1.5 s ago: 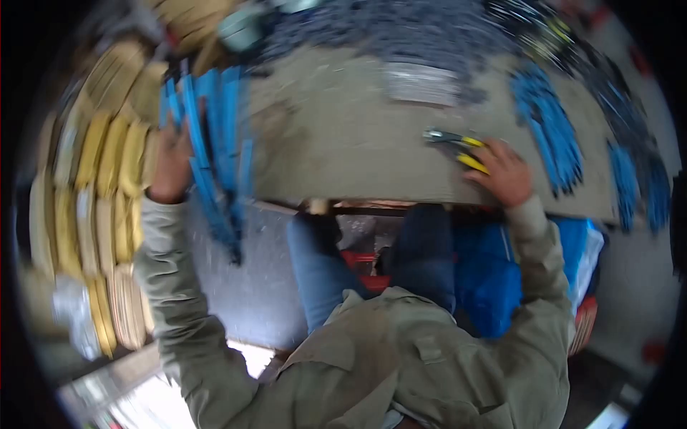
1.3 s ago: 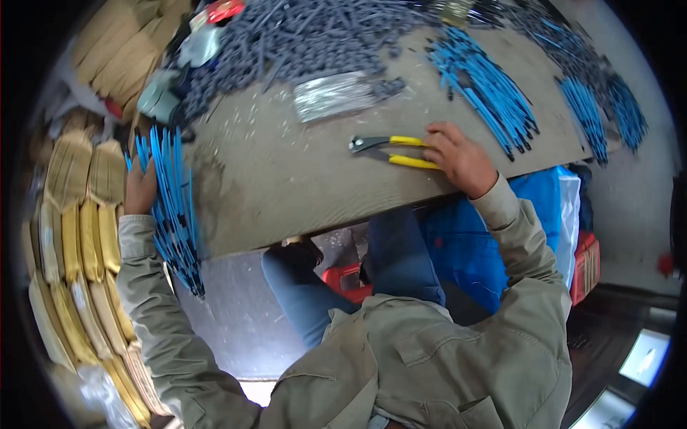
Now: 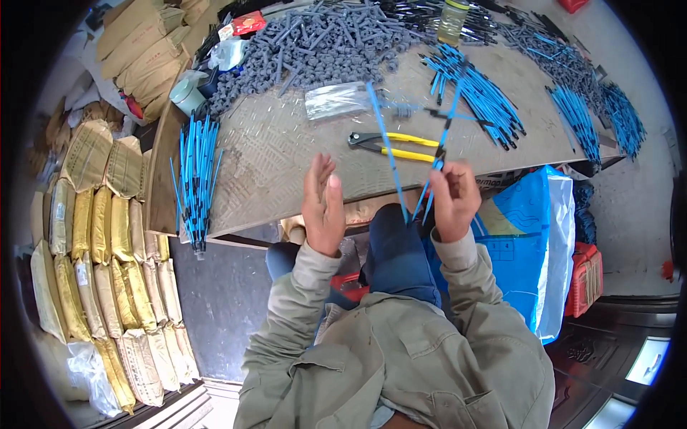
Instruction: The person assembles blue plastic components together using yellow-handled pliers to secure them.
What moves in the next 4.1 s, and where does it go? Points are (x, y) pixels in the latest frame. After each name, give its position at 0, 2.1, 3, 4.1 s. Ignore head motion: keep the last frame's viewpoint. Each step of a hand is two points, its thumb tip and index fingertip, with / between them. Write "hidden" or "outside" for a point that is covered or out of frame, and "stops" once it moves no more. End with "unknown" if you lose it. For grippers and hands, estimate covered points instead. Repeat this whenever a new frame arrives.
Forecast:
bunch of blue ribs with black tips: (438, 161) (346, 230) (354, 204) (365, 229)
left hand: (340, 176)/(324, 153) (338, 216)/(353, 219) (349, 185)/(369, 180) (359, 211)/(381, 212)
right hand: (428, 178)/(434, 175) (456, 87)/(461, 86) (501, 184)/(497, 177) (471, 71)/(472, 66)

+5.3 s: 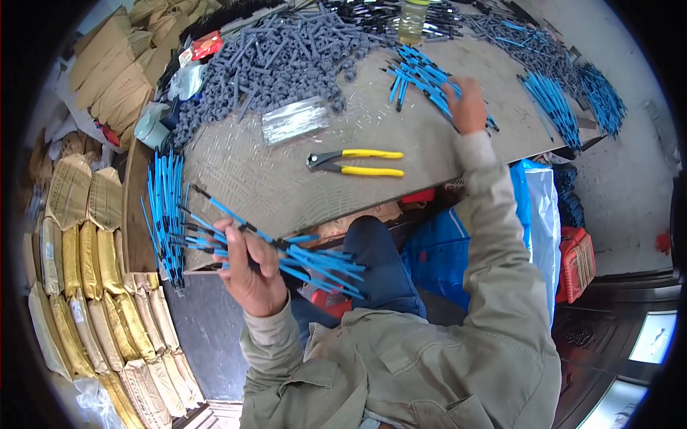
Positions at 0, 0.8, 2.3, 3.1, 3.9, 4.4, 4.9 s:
bunch of blue ribs with black tips: (274, 250) (296, 260) (307, 255) (307, 263) (303, 244) (281, 251) (315, 267)
left hand: (228, 240)/(230, 224) (295, 250)/(317, 250) (303, 244)/(310, 230) (310, 249)/(320, 242) (299, 225)/(317, 213) (280, 237)/(282, 227) (310, 251)/(323, 243)
right hand: (437, 93)/(442, 88) (437, 78)/(436, 86) (413, 88)/(417, 88) (415, 80)/(419, 81) (448, 173)/(437, 163) (398, 116)/(396, 112) (434, 86)/(440, 81)

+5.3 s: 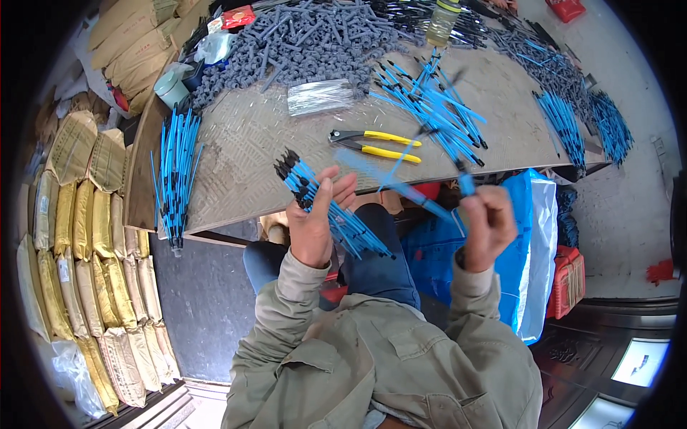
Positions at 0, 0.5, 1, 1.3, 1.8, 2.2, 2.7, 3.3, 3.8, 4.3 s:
bunch of blue ribs with black tips: (327, 207) (321, 210) (308, 224) (312, 229) (317, 212) (291, 212) (286, 204) (324, 231) (334, 238) (329, 253)
left hand: (329, 182)/(337, 173) (321, 193)/(319, 177) (319, 216)/(316, 194) (317, 229)/(311, 198) (302, 198)/(306, 178) (282, 195)/(293, 189) (289, 203)/(284, 187) (346, 252)/(346, 236) (354, 256)/(355, 242) (356, 269)/(357, 260)
right hand: (468, 197)/(474, 194) (427, 130)/(425, 124) (434, 104)/(439, 100) (453, 90)/(458, 91) (460, 193)/(464, 190) (360, 228)/(368, 225) (356, 229)/(359, 222) (327, 245)/(325, 224) (324, 239)/(323, 232) (331, 244)/(324, 235)

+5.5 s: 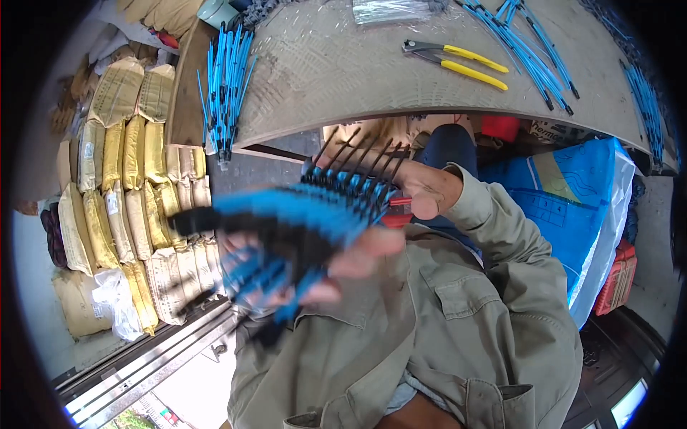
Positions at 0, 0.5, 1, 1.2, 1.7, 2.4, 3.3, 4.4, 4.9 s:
bunch of blue ribs with black tips: (306, 220) (346, 131) (339, 107) (339, 105) (334, 109) (339, 107) stops
thin metal wire: hidden hidden hidden hidden hidden (352, 85) (343, 92) (334, 90) (335, 88)
left hand: (369, 243)/(402, 197) (365, 162)/(373, 124) (350, 119)/(359, 104) (357, 121)/(365, 105) (357, 126)/(355, 110) (361, 119)/(362, 104) (360, 122)/(354, 108) (339, 117)/(349, 103) (333, 117)/(345, 106)
right hand: (423, 223)/(339, 164) (389, 11)/(384, 15) (385, 1)/outside outside/(388, 6) (346, 103)/(359, 88) (392, 93)/(380, 76) (386, 102)/(375, 80) (379, 94)/(364, 78) (377, 91)/(364, 76)

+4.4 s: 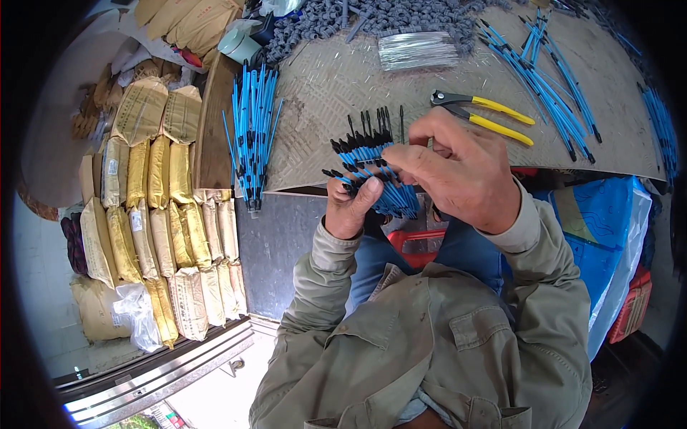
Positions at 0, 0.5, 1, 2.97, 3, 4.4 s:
thin metal wire: (372, 162) (373, 160) (370, 159) (359, 166) stops
left hand: (375, 182)/(385, 165) (369, 181)/(380, 168) (369, 178)/(371, 153) (398, 196)/(400, 174) (398, 196)/(399, 174) (402, 181)/(408, 171)
right hand: (415, 165)/(402, 154) (413, 163)/(402, 152) (412, 160)/(397, 150) (413, 169)/(378, 154) (413, 169)/(378, 154) (414, 44)/(418, 41)

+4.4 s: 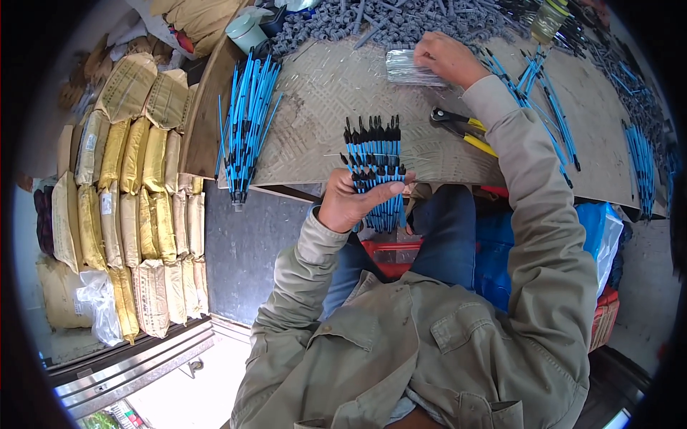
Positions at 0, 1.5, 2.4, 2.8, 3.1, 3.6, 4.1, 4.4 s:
thin metal wire: (363, 166) (357, 150) (357, 152) (356, 152) (356, 153) (363, 157) (360, 159) (360, 162)
thin metal wire: hidden (396, 120) (391, 126) (389, 123) (389, 125) (387, 129) (369, 130) (371, 132)
right hand: (420, 62)/(423, 60) (431, 129)/(411, 117) (413, 129)/(406, 120) (413, 131)/(406, 121) (413, 128)/(410, 120) (400, 132)/(393, 119) (381, 138)/(376, 131) (375, 141)/(373, 126)

